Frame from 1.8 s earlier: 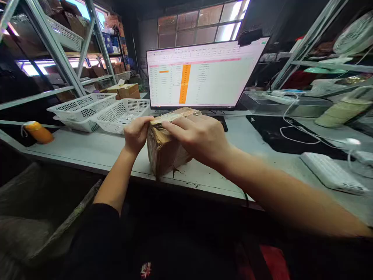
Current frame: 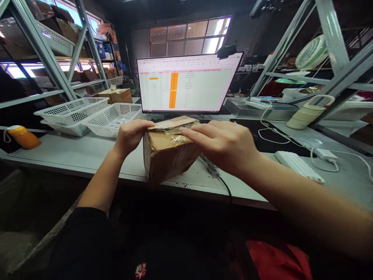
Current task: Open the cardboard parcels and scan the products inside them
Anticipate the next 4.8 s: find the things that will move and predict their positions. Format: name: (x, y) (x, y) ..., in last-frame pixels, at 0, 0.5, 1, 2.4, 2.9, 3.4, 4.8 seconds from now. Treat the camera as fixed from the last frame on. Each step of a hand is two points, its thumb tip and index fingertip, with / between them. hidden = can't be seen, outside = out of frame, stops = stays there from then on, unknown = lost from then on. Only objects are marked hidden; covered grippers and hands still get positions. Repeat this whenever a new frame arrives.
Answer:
worn brown cardboard box: (171, 149) (175, 153) (176, 155) (153, 150) (153, 150) (151, 151) (167, 151)
slim black utility knife: (177, 131) (205, 120) hidden (236, 155) stops
left hand: (149, 127)/(154, 126) (144, 128)/(152, 128) (145, 131)/(151, 130) (126, 121)/(119, 109) (149, 139)/(148, 146) (150, 140)/(148, 140) (149, 185)/(123, 145)
right hand: (197, 133)/(180, 130) (222, 122)/(207, 121) (211, 124)/(203, 125) (186, 161)/(183, 162) (155, 142)/(154, 147) (155, 142)/(163, 149) (165, 156)/(143, 135)

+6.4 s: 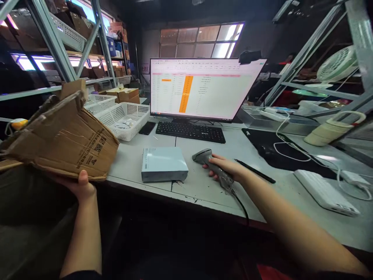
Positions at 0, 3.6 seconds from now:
grey barcode scanner: (213, 166) (205, 160)
right hand: (206, 159)/(205, 154) (172, 173)/(178, 146)

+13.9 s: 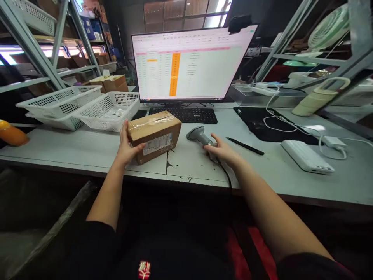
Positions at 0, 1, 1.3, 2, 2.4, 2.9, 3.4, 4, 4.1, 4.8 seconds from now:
grey barcode scanner: (204, 142) (191, 158) (193, 160) (208, 150) stops
slim black utility knife: (245, 146) (245, 146) (245, 146) (245, 146) (245, 146) (241, 143) (236, 140) (175, 146) (172, 150) (180, 140)
taped cardboard parcel with white label: hidden (152, 132) (152, 133) (150, 134) (152, 133) (152, 132) (155, 136) stops
right hand: (204, 147)/(211, 135) (197, 164)/(185, 137) (201, 166)/(187, 138) (208, 127)/(205, 128) (203, 124)/(201, 124) (218, 126)/(217, 120) (229, 136)/(226, 130) (183, 153)/(174, 146) (181, 156)/(170, 151) (186, 148)/(175, 142)

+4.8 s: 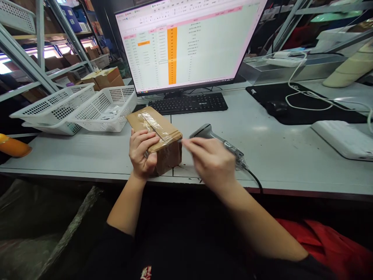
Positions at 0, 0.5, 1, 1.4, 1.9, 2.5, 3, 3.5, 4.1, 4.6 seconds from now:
slim black utility knife: (183, 141) (172, 148) (179, 149) (202, 167) (193, 132) (190, 114) (181, 162) (182, 159) (184, 157) (190, 161)
taped cardboard parcel with white label: (156, 138) (156, 138) (155, 139) (159, 142) (160, 149) (166, 141) stops
left hand: (155, 150)/(160, 140) (154, 150)/(158, 139) (153, 151)/(157, 139) (133, 141)/(126, 117) (130, 164)/(121, 158) (172, 163)/(173, 146) (169, 157)/(168, 150) (169, 157)/(165, 152) (168, 154)/(166, 149) (167, 154)/(172, 147)
right hand: (192, 147)/(177, 141) (183, 154)/(169, 149) (190, 152)/(178, 146) (190, 157)/(179, 155) (180, 122)/(177, 129) (192, 114)/(188, 106) (199, 163)/(187, 161) (201, 160)/(190, 157) stops

